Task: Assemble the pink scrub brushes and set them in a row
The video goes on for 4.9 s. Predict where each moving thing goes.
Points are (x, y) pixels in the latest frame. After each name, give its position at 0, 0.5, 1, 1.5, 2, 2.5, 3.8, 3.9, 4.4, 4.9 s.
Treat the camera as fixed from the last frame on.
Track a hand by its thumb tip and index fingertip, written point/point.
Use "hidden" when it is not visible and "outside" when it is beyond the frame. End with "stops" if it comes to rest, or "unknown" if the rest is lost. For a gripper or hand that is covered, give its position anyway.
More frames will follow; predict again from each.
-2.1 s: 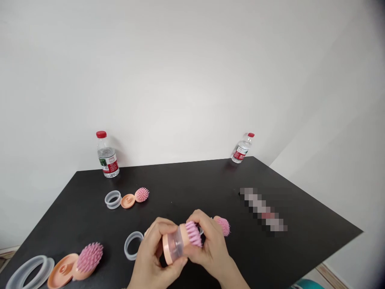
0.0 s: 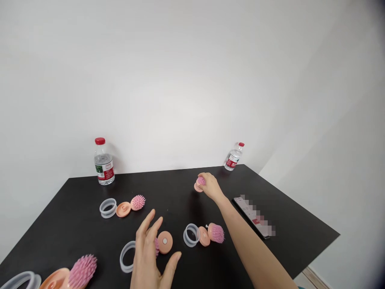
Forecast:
pink bristle brush head: (138, 202) (138, 202) (138, 202) (134, 203) (163, 196) (173, 217) (178, 234) (178, 238) (176, 237) (175, 228)
peach brush cap: (123, 210) (123, 210) (123, 210) (123, 210) hidden hidden (150, 228) (152, 232) (153, 235) (126, 215)
left hand: (171, 244)/(163, 219) (171, 245)/(167, 222) (175, 255)/(176, 230) (171, 261)/(176, 232) (133, 220)/(144, 211) (148, 202)/(146, 194) (151, 233)/(148, 229) (153, 237)/(151, 223) (156, 239)/(154, 220) (125, 221)/(128, 208)
right hand: (197, 179)/(198, 175) (194, 177)/(195, 173) (161, 198)/(159, 179) (129, 213)/(129, 200) (158, 204)/(159, 192) (167, 224)/(166, 210) (170, 248)/(170, 220) (170, 254)/(169, 224) (168, 256)/(171, 225) (167, 232)/(170, 215)

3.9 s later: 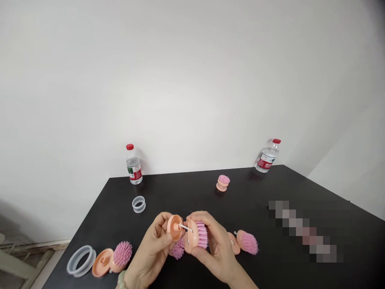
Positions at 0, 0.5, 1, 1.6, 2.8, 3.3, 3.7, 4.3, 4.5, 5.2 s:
pink bristle brush head: (198, 234) (196, 232) (196, 226) (197, 223) (180, 236) (180, 240) (177, 243) (182, 243) stops
peach brush cap: (175, 227) (176, 230) (153, 210) (159, 205) stops
clear plastic brush body: (138, 204) (138, 204) (138, 204) (141, 204) (168, 242) (168, 245) (167, 246) (169, 250) stops
left hand: (176, 232)/(174, 219) (179, 234)/(177, 217) (153, 216)/(154, 205) (148, 205)/(146, 196) (177, 248)/(179, 225) (182, 260)/(178, 236) (180, 253)/(182, 241) (180, 269)/(179, 238) (182, 271)/(175, 239) (187, 263)/(175, 242)
right hand: (193, 249)/(190, 222) (190, 252)/(192, 223) (190, 230)/(192, 214) (190, 228)/(191, 213) (176, 259)/(176, 230) (182, 256)/(175, 246) (183, 264)/(172, 267) (174, 281)/(183, 245) (177, 283)/(179, 234) (183, 264)/(179, 235)

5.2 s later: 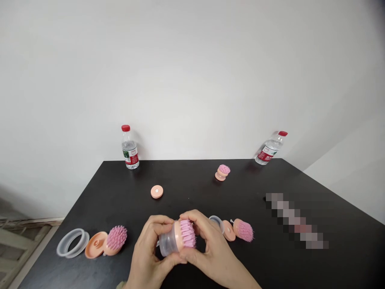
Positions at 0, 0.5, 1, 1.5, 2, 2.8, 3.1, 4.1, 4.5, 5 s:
pink bristle brush head: (185, 234) (179, 228) (145, 210) (140, 212) (147, 219) (157, 234) (152, 230) (163, 235) (193, 212) (210, 169)
peach brush cap: (156, 191) (156, 191) (165, 196) (178, 203) (171, 223) (182, 238) (178, 231) (179, 229) (180, 212) (206, 176)
clear plastic brush body: (168, 242) (163, 234) (147, 227) (156, 218) (162, 222) (173, 237) (168, 230) (174, 230) (183, 212) (207, 173)
left hand: (186, 253)/(174, 232) (178, 242)/(169, 216) (137, 218)/(148, 202) (146, 219)/(148, 203) (160, 226)/(156, 210) (175, 255)/(167, 226) (175, 243)/(162, 218) (174, 237)/(163, 216) (175, 242)/(163, 215) unknown
right hand: (181, 254)/(178, 225) (182, 229)/(180, 205) (154, 198)/(149, 193) (176, 203)/(173, 190) (165, 237)/(169, 210) (179, 249)/(181, 238) (173, 275)/(173, 212) (169, 262)/(170, 217) (190, 217)/(184, 196) (206, 168)/(207, 162)

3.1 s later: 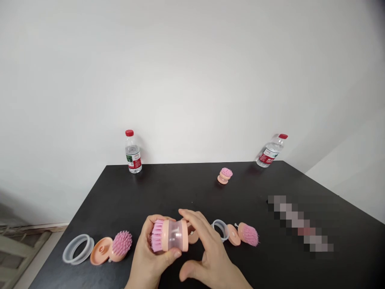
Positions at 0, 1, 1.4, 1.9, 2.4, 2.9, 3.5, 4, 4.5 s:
pink bristle brush head: (159, 235) (170, 240) (199, 216) (212, 172) (216, 171) stops
peach brush cap: (185, 235) (185, 233) (186, 217) (209, 179) (212, 179) (215, 179) stops
clear plastic brush body: (175, 235) (180, 235) (189, 217) (210, 177) (213, 176) stops
pink bristle brush head: (248, 234) (248, 234) (248, 234) (248, 234) (248, 234) (248, 234) (267, 231) (276, 248) (245, 272)
clear plastic brush body: (220, 230) (220, 230) (220, 230) (220, 230) (220, 230) (220, 230) (220, 230) (219, 234) (215, 256)
right hand: (183, 281)/(179, 216) (178, 268)/(177, 222) (196, 221)/(190, 200) (209, 171)/(210, 166) (214, 174)/(215, 166) (248, 249)/(236, 218) (255, 231)/(255, 216) (260, 246)/(263, 231) outside/(230, 249)

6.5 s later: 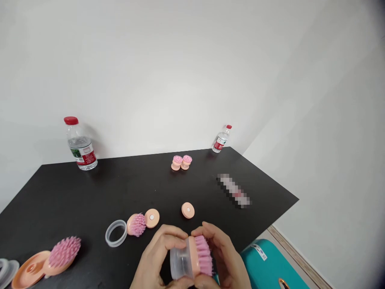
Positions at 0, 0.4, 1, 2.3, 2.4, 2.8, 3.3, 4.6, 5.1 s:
pink bristle brush head: (201, 256) (197, 255) (198, 257) (150, 228) (152, 231) (155, 238) (156, 238) (157, 239) (158, 242)
clear plastic brush body: (180, 262) (177, 259) (178, 263) (166, 228) (169, 231) (173, 238) (174, 239) (174, 242) (173, 244)
peach brush cap: (188, 210) (188, 210) (188, 210) (182, 232) (185, 235) (188, 241) (188, 243) (188, 246) (185, 249)
left hand: (189, 275)/(186, 250) (190, 275)/(182, 245) (188, 269)/(182, 251) (163, 244)/(159, 215) (165, 251)/(161, 217) (166, 269)/(161, 220) (169, 265)/(165, 222) (168, 263)/(165, 231) (173, 261)/(167, 233)
right hand: (202, 281)/(199, 228) (201, 280)/(200, 230) (200, 274)/(200, 232) (176, 254)/(180, 217) (179, 261)/(182, 219) (183, 275)/(187, 223) (184, 279)/(184, 224) (180, 277)/(186, 229) (181, 273)/(183, 238)

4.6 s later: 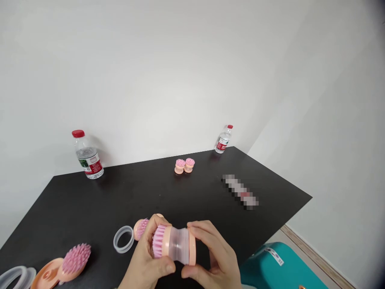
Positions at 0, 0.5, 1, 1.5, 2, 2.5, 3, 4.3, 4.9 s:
pink bristle brush head: (161, 242) (161, 244) (166, 244) (169, 245) (167, 242) (165, 239) (170, 241) (165, 166) (167, 166)
clear plastic brush body: (179, 245) (177, 247) (183, 243) (186, 247) (184, 240) (181, 238) (186, 240) (165, 171) (167, 171)
peach brush cap: (192, 247) (188, 250) (194, 243) (194, 247) (192, 240) (190, 237) (191, 238) (164, 173) (166, 173)
left hand: (172, 263)/(170, 234) (177, 262)/(172, 235) (189, 265)/(173, 232) (189, 264)/(178, 233) (187, 256)/(174, 230) (184, 246)/(172, 223) (180, 248)/(176, 229) (161, 229)/(152, 206) (136, 219)/(129, 199)
right hand: (185, 278)/(189, 231) (185, 274)/(186, 239) (203, 275)/(185, 223) (195, 246)/(192, 256) (190, 242)/(183, 240) (183, 250)/(181, 224) (189, 244)/(179, 229) (165, 169)/(168, 165) (157, 224)/(152, 202)

